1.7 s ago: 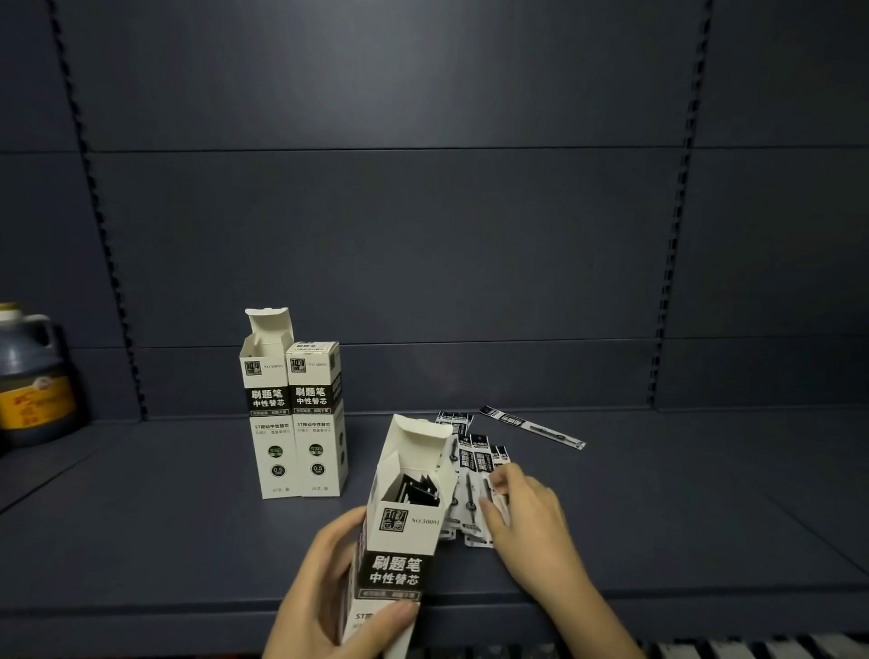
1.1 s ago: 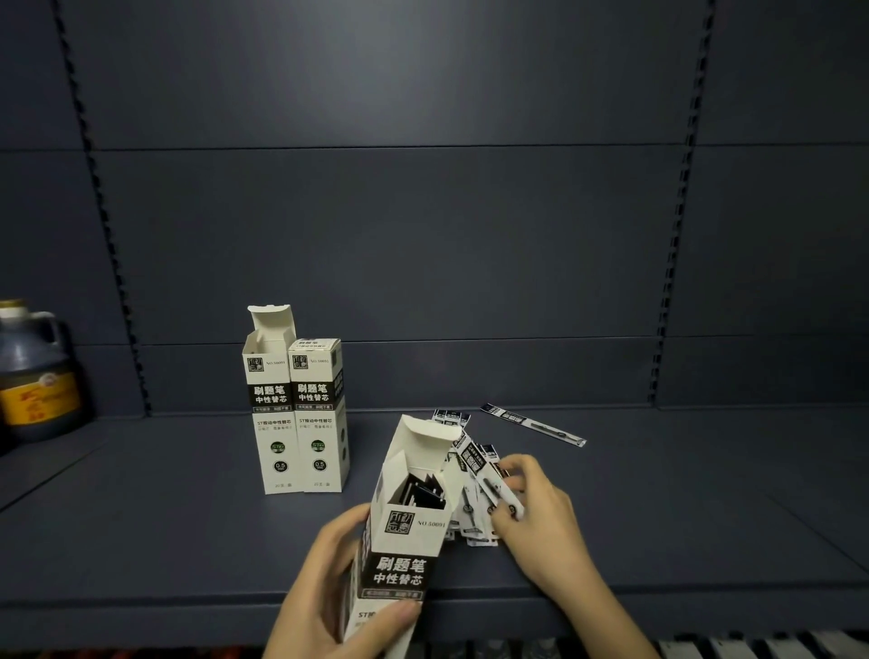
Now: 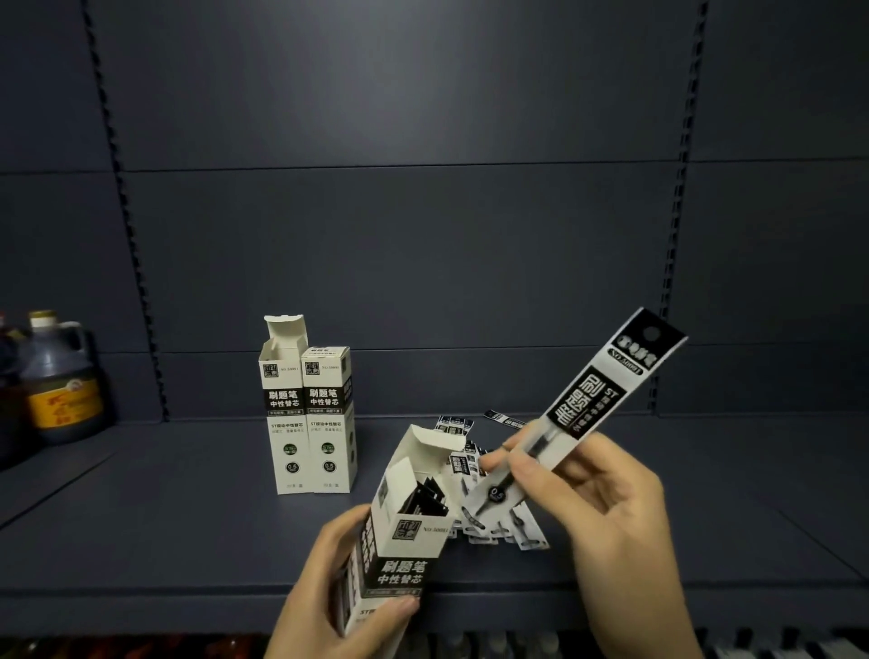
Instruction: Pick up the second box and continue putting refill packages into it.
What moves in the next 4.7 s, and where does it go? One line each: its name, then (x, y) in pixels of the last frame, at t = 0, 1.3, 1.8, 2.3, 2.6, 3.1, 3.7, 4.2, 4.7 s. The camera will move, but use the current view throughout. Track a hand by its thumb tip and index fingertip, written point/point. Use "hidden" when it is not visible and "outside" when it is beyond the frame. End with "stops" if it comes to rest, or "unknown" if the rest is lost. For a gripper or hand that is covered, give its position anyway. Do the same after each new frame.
white pen refill box: (394, 557) (385, 534) (385, 517) stops
pen refill package: (573, 416) (459, 454) (433, 447) (421, 446) hidden hidden hidden hidden hidden
pen refill package: hidden hidden hidden hidden hidden (483, 504) (477, 501) (490, 449) (508, 449)
left hand: (435, 637)/(395, 518) (417, 594)/(389, 494) (421, 561)/(390, 466) (420, 563)/(388, 469) (414, 560)/(382, 464) stops
right hand: (508, 463)/(501, 456) (447, 464)/(453, 450) (449, 415)/(434, 448) (434, 430)/(424, 482) (411, 434)/(401, 444) (496, 437)/(489, 445) (467, 494)/(476, 487) (505, 476)/(501, 467) (496, 490)/(499, 448)

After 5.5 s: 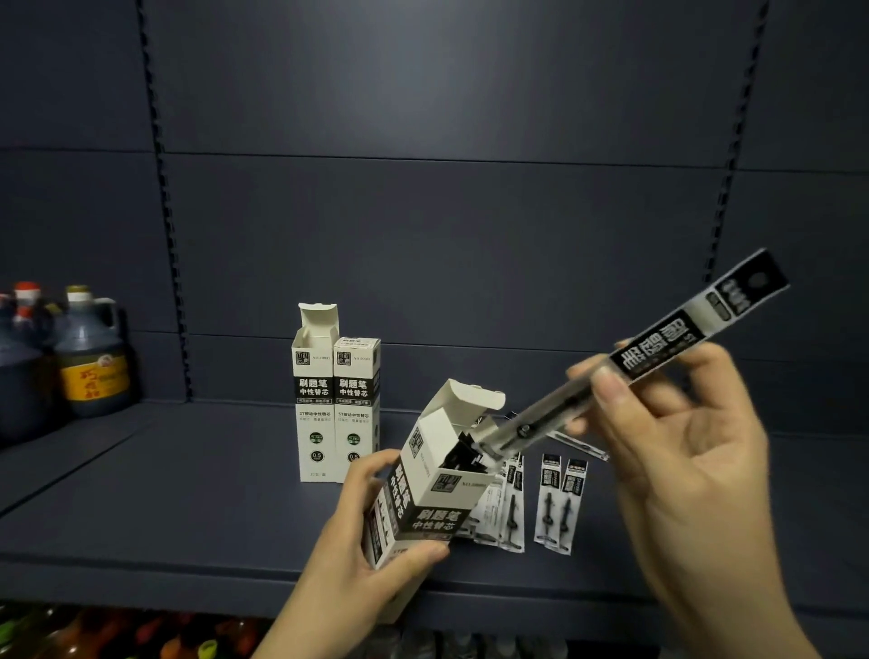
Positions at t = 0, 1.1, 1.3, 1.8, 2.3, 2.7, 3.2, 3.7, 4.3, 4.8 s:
pen refill package: (635, 357) (490, 425) (472, 432) (473, 433) (482, 398) (466, 415) hidden hidden hidden hidden
pen refill package: (492, 503) (492, 503) (492, 503) (492, 503) (492, 503) (492, 503) (492, 503) (492, 503) (493, 505) (511, 502)
left hand: (451, 561)/(418, 459) (445, 559)/(409, 454) (442, 555)/(407, 456) (451, 554)/(415, 456) (449, 558)/(418, 460) (446, 555)/(414, 457) (441, 548)/(409, 454) (442, 557)/(407, 458) (440, 557)/(401, 457) (438, 557)/(400, 456)
right hand: (602, 388)/(624, 367) (484, 412)/(489, 412) (459, 419)/(468, 416) (453, 418)/(485, 460) (505, 385)/(482, 372) (430, 420)/(446, 405) (446, 415)/(457, 488) (454, 432)/(466, 436) (473, 481)/(497, 490) (514, 497)/(521, 483)

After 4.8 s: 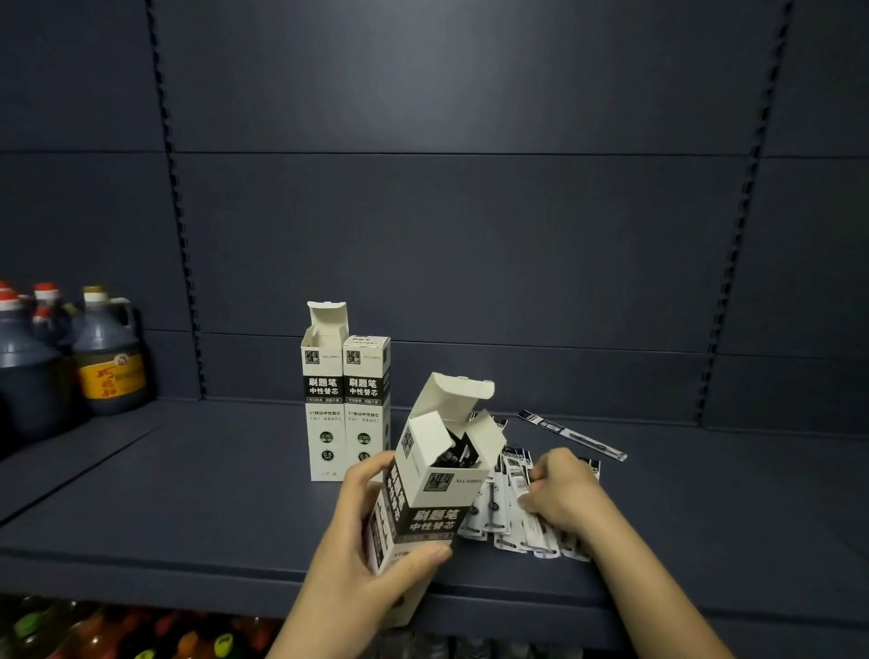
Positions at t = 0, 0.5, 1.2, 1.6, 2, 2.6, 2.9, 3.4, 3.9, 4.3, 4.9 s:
pen refill package: (524, 503) (526, 508) (546, 431) (619, 339) (553, 370) (482, 430) (477, 437) hidden hidden hidden hidden
right hand: (528, 499)/(535, 485) (500, 493)/(532, 487) (537, 425)/(551, 450) (608, 350)/(604, 337) (542, 394)/(530, 383) (473, 433)/(467, 410) (464, 438)/(475, 459) (421, 478)/(423, 489) (425, 486)/(443, 462) (506, 439)/(489, 436) (477, 481)/(507, 487)

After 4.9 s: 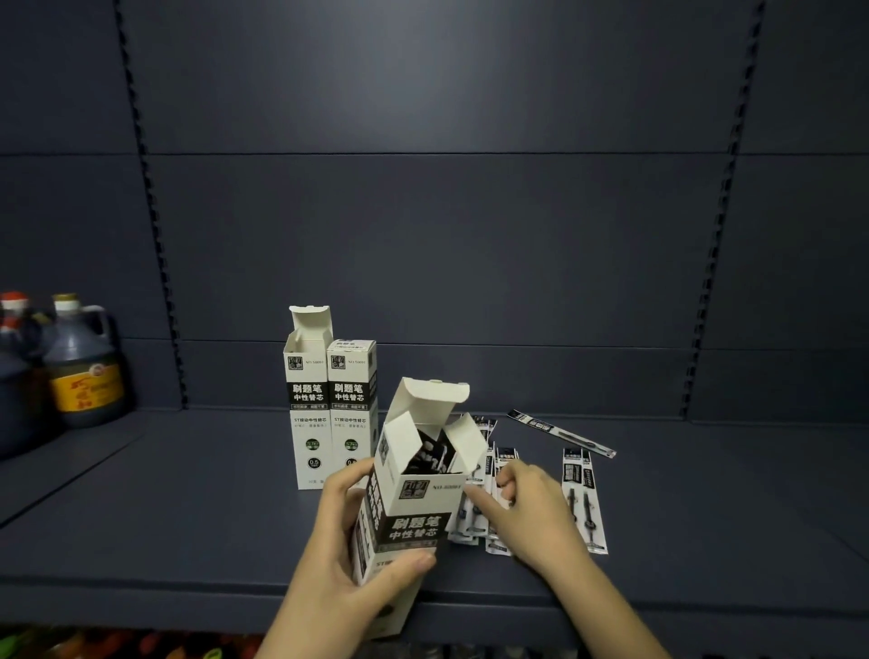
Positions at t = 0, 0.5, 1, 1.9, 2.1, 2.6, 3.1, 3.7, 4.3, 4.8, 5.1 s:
white pen refill box: (403, 524) (408, 521) (412, 521) (415, 524) (407, 523) (413, 524) (418, 523) (414, 523) (412, 526) (416, 529) (422, 525)
pen refill package: (502, 503) (499, 490) (540, 456) (591, 323) (571, 350) (512, 389) (484, 425) (464, 445) hidden hidden hidden
left hand: (439, 574)/(400, 466) (442, 567)/(401, 461) (452, 572)/(410, 459) (454, 579)/(413, 463) (448, 576)/(410, 462) (451, 575)/(411, 461) (457, 570)/(417, 460) (451, 574)/(412, 462) (449, 574)/(415, 470) (452, 576)/(428, 472) (458, 582)/(429, 470)
right hand: (467, 483)/(497, 489) (500, 493)/(505, 489) (541, 474)/(539, 465) (537, 389)/(531, 371) (519, 399)/(513, 385) (477, 416)/(463, 428) (478, 431)/(461, 433) (455, 445)/(460, 519) (408, 478)/(435, 507) (397, 497)/(427, 520) (448, 498)/(430, 488)

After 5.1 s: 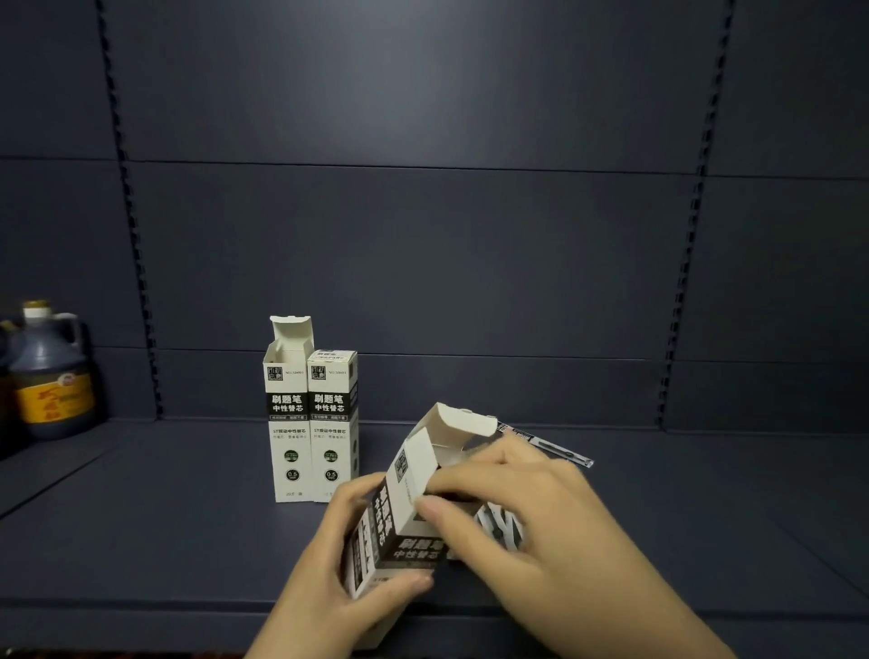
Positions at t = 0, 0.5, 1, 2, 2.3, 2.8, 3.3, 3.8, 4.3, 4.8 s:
pen refill package: (567, 526) (567, 526) (562, 506) (464, 351) hidden hidden (349, 447) (353, 475) hidden hidden
left hand: (434, 594)/(406, 481) (431, 588)/(402, 477) (428, 586)/(400, 475) (425, 581)/(399, 471) (424, 581)/(398, 472) (424, 578)/(395, 467) (424, 582)/(396, 476) (424, 584)/(399, 481) stops
right hand: (422, 509)/(405, 500) (555, 484)/(554, 497) (554, 512)/(569, 501) (525, 401)/(516, 373) (505, 404)/(502, 387) (472, 414)/(441, 466) (431, 471)/(409, 458) (392, 476)/(406, 522) (361, 514)/(356, 499) (360, 498)/(396, 485)

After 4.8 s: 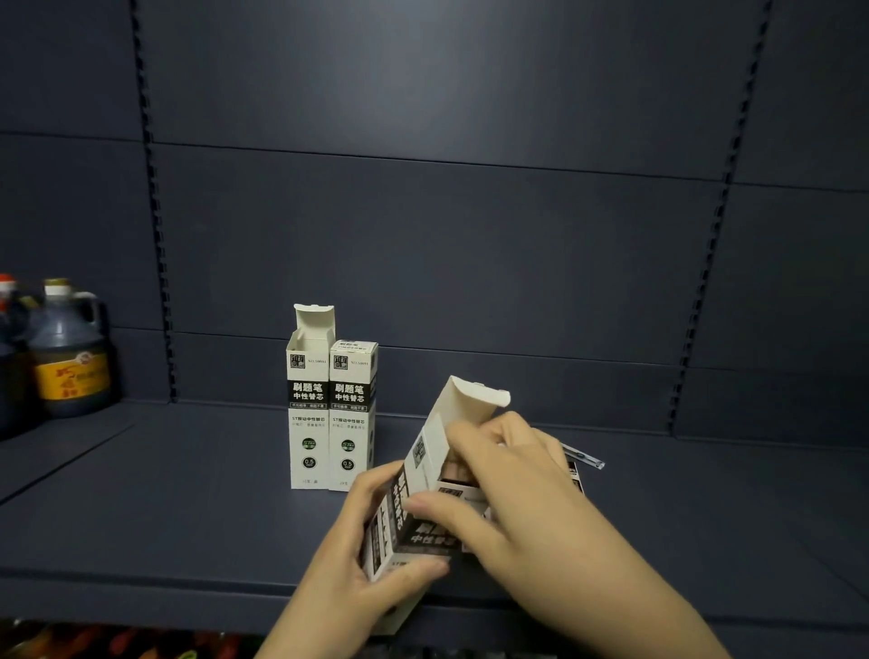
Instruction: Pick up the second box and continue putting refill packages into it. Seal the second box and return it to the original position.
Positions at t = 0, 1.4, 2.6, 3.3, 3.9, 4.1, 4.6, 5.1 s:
white pen refill box: (414, 524) (532, 575) (569, 572) (615, 555) (373, 569) (303, 517) (289, 464) (213, 400)
left hand: (449, 579)/(431, 477) (552, 604)/(531, 471) (599, 624)/(539, 442) (643, 599)/(585, 431) (400, 568)/(365, 415) (323, 526)/(306, 380) (310, 482)/(278, 350) (233, 403)/(208, 313)
right hand: (399, 486)/(431, 476) (553, 487)/(554, 488) (580, 465)/(564, 459) (636, 480)/(625, 426) (483, 505)/(462, 493) (433, 471)/(411, 457) (415, 447)/(398, 457) (337, 423)/(327, 437)

